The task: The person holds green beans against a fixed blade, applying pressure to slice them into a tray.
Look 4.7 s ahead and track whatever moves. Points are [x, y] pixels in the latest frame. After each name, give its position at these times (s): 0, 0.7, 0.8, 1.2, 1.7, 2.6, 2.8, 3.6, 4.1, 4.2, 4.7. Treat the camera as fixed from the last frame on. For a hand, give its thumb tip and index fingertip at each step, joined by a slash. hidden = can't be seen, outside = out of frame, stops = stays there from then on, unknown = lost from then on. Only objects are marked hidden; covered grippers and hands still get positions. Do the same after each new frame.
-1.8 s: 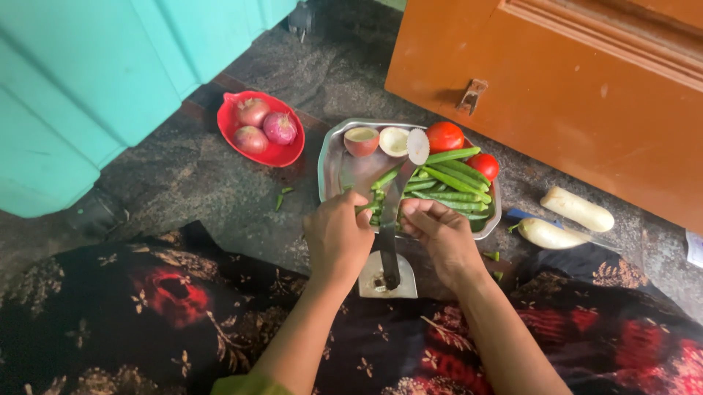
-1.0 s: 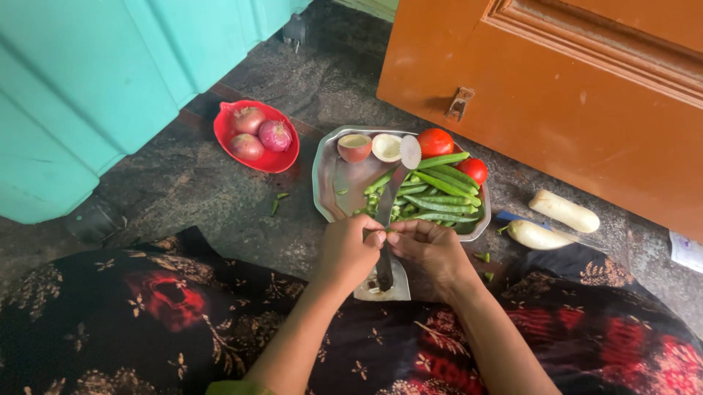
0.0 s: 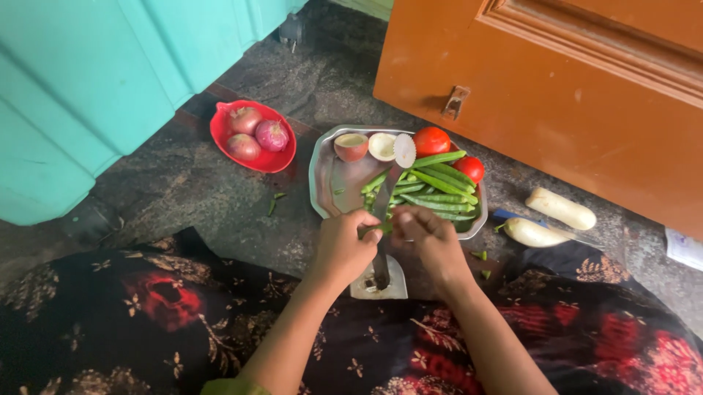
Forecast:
green okra pod: [372, 228] [359, 222] [364, 226] [369, 232] [367, 225] [368, 231] [369, 233] [361, 219] [374, 230] stops
left hand: [379, 230]/[377, 221] [363, 226]/[357, 218] [369, 228]/[364, 219] [377, 234]/[373, 225] [373, 227]/[367, 218] [376, 234]/[372, 225] [375, 235]/[372, 228] [365, 221]/[358, 210] [380, 233]/[374, 224] stops
right hand: [405, 217]/[394, 211] [393, 226]/[388, 217] [400, 220]/[393, 210] [396, 224]/[387, 222] [384, 227]/[382, 222] [387, 232]/[383, 228] [387, 234]/[386, 230] [399, 207]/[394, 200] [407, 206]/[395, 195] [417, 206]/[402, 197] [392, 231]/[389, 226]

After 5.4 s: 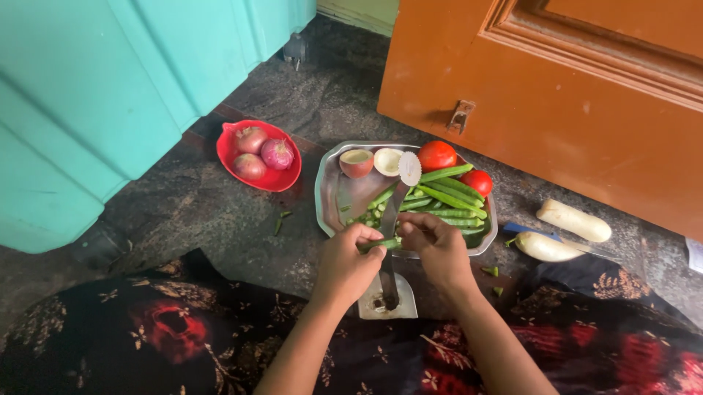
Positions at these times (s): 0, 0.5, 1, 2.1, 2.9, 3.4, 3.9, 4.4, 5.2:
green okra pod: [380, 244] [376, 244] [365, 235] [365, 233] [377, 243] [370, 240] [379, 244] [366, 239] [379, 240]
left hand: [383, 247]/[377, 235] [384, 245]/[378, 237] [371, 237]/[365, 226] [369, 235]/[364, 227] [382, 246]/[378, 238] [372, 241]/[372, 230] [386, 243]/[384, 234] [379, 234]/[375, 230] [389, 238]/[384, 233]
right hand: [408, 225]/[400, 219] [397, 241]/[393, 237] [407, 226]/[399, 221] [393, 239]/[391, 232] [396, 243]/[392, 239] [410, 226]/[399, 222] [398, 244]/[394, 237] [407, 228]/[400, 220] [397, 242]/[394, 235]

